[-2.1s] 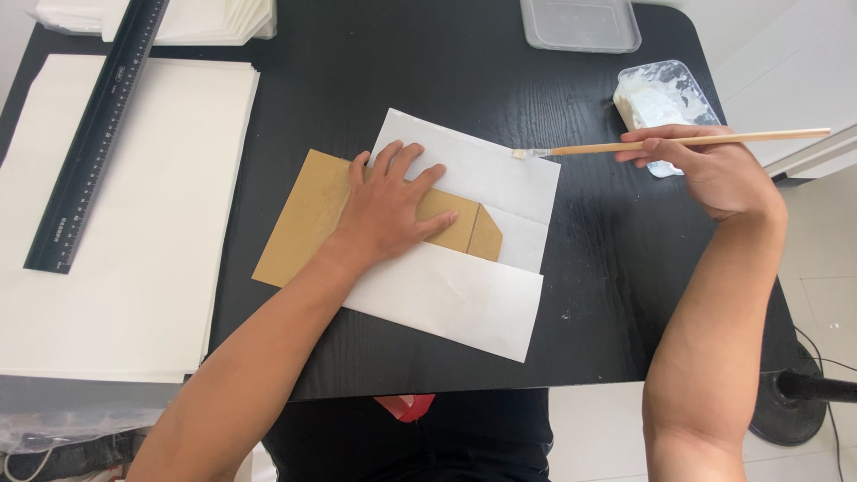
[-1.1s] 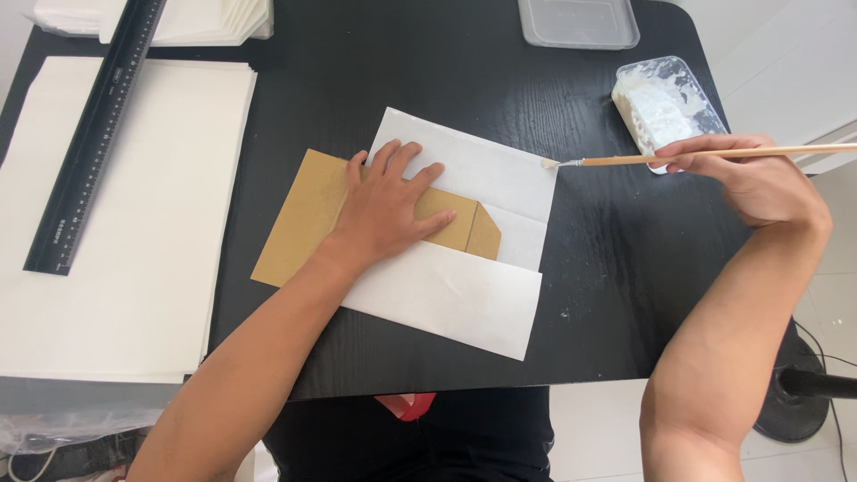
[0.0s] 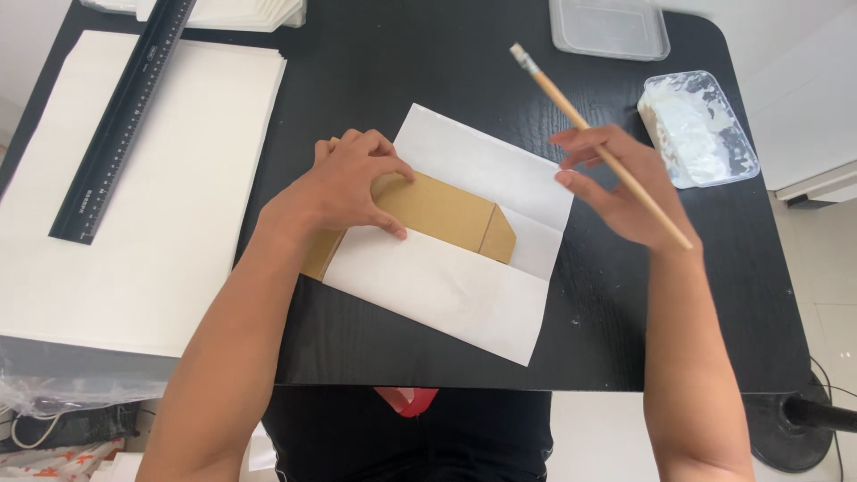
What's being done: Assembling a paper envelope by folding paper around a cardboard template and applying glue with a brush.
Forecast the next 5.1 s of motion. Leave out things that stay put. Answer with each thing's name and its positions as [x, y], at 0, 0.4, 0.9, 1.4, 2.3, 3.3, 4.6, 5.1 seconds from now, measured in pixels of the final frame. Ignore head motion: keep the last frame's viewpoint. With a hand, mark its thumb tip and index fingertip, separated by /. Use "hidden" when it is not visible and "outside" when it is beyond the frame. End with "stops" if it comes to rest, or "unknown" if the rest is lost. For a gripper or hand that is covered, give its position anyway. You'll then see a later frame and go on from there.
wooden-handled glue brush: [601, 147] [518, 169] [499, 172] [497, 178] [808, 114] [804, 114] [569, 132] [543, 130]
left hand: [411, 245]/[411, 182] [414, 246]/[411, 183] [407, 259]/[413, 183] [413, 254]/[416, 176] [412, 254]/[422, 181] [410, 254]/[421, 182] [417, 262]/[421, 177] [418, 262]/[422, 177]
right hand: [557, 178]/[565, 144] [483, 225]/[493, 174] [470, 256]/[476, 182] [471, 254]/[476, 183] [811, 102]/[797, 108] [786, 99]/[771, 101] [543, 128]/[541, 120] [522, 126]/[519, 123]

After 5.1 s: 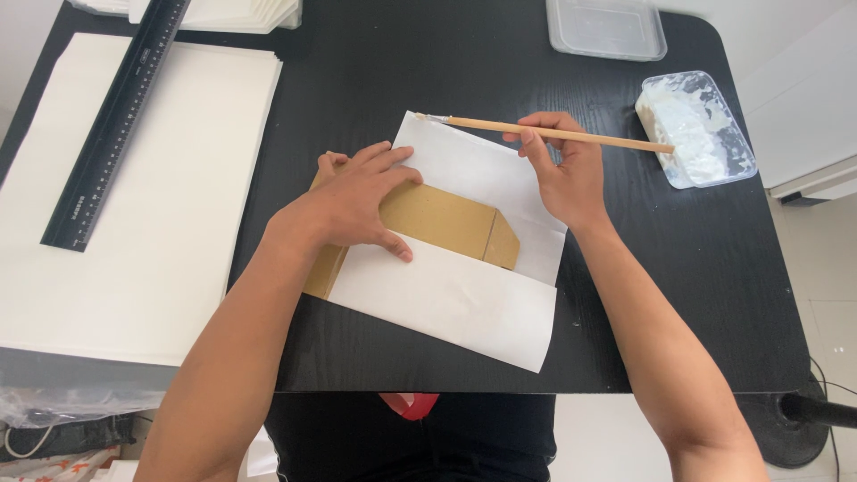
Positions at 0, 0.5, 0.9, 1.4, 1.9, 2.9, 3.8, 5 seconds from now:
wooden-handled glue brush: [545, 133] [553, 134] [566, 137] [578, 138] [598, 138] [640, 139] [787, 125] [664, 125]
right hand: [524, 129]/[520, 125] [528, 128]/[524, 125] [538, 130]/[534, 127] [551, 135]/[547, 132] [567, 136]/[565, 133] [601, 141]/[595, 135] [812, 114]/[802, 123] [627, 120]/[617, 127]

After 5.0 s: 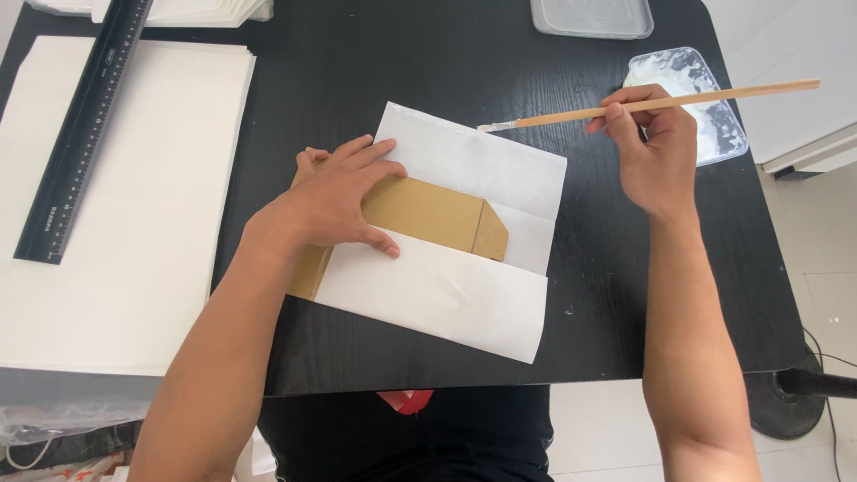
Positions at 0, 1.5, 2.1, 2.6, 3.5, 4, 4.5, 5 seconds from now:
wooden-handled glue brush: [649, 104] [721, 90] [773, 102] [688, 99] [666, 106] [677, 105] [688, 105] [696, 113]
right hand: [611, 101]/[602, 108] [727, 87]/[720, 84] [792, 90]/[779, 98] [673, 93]/[659, 99] [623, 107]/[609, 117] [635, 107]/[620, 119] [648, 110]/[633, 119] [660, 122]/[640, 125]

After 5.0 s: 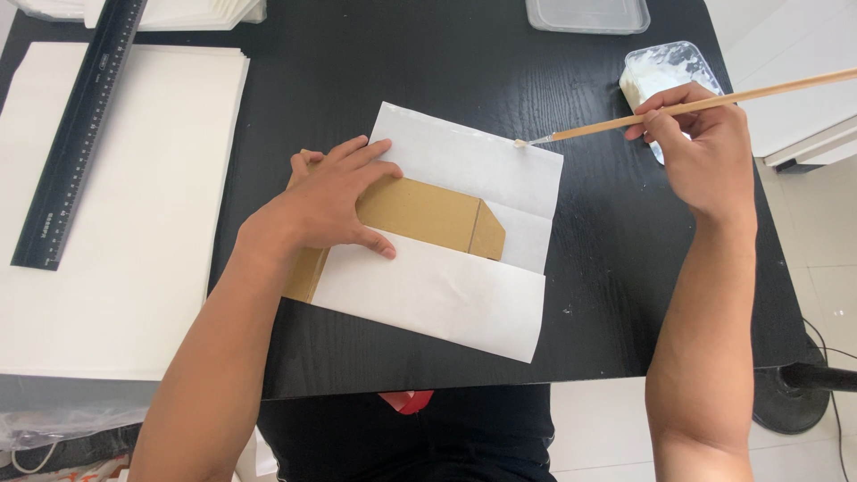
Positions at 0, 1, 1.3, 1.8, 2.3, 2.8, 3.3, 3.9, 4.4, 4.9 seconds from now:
wooden-handled glue brush: [692, 107] [702, 120] [707, 123] [779, 114] [723, 107] [707, 106] [713, 107] [700, 105] [773, 108] [713, 103]
right hand: [656, 116]/[636, 121] [680, 129]/[662, 129] [683, 117]/[670, 130] [820, 90]/[807, 106] [746, 85]/[721, 104] [689, 90]/[670, 118] [699, 95]/[671, 131] [663, 94]/[637, 129] [787, 87]/[775, 102] [722, 84]/[696, 100]

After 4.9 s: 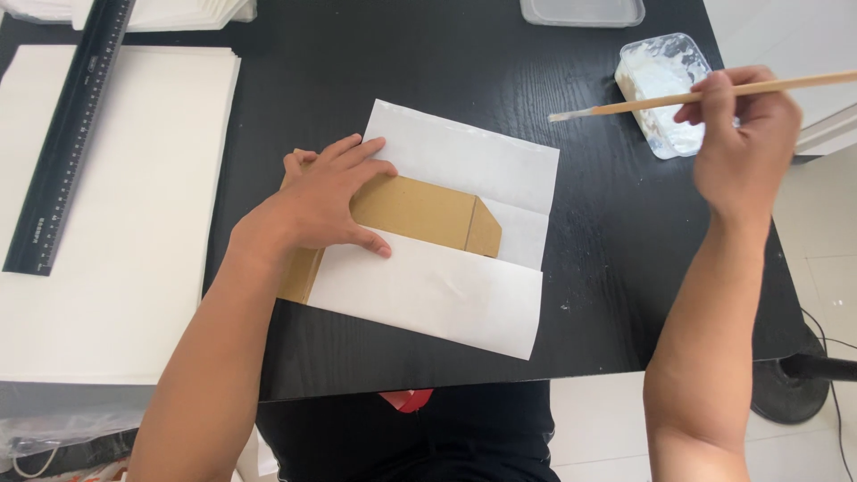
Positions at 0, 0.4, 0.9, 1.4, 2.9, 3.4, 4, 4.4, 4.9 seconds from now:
wooden-handled glue brush: [710, 95] [691, 97] [695, 97] [770, 95] [569, 121] [591, 115] [560, 125] [541, 131] [516, 132]
right hand: [718, 75]/[692, 92] [664, 79]/[644, 108] [661, 86]/[637, 120] [831, 79]/[809, 89] [539, 114]/[534, 117] [561, 104]/[553, 108] [540, 115]/[525, 117] [521, 124]/[508, 122] [499, 126]/[485, 122]

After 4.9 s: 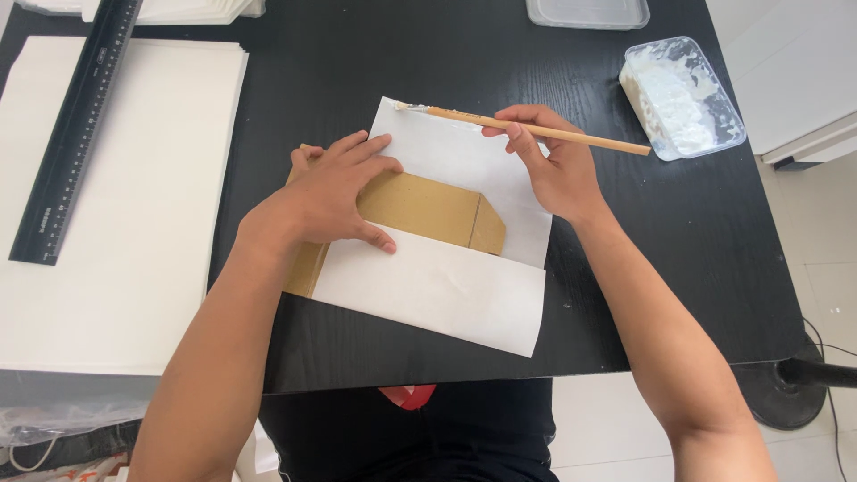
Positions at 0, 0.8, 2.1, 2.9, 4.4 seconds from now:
wooden-handled glue brush: [522, 129] [632, 102] [601, 107] [592, 120] [623, 119]
right hand: [506, 122]/[492, 118] [618, 88]/[608, 96] [588, 97]/[582, 101] [572, 117]/[568, 120] [601, 116]/[594, 117]

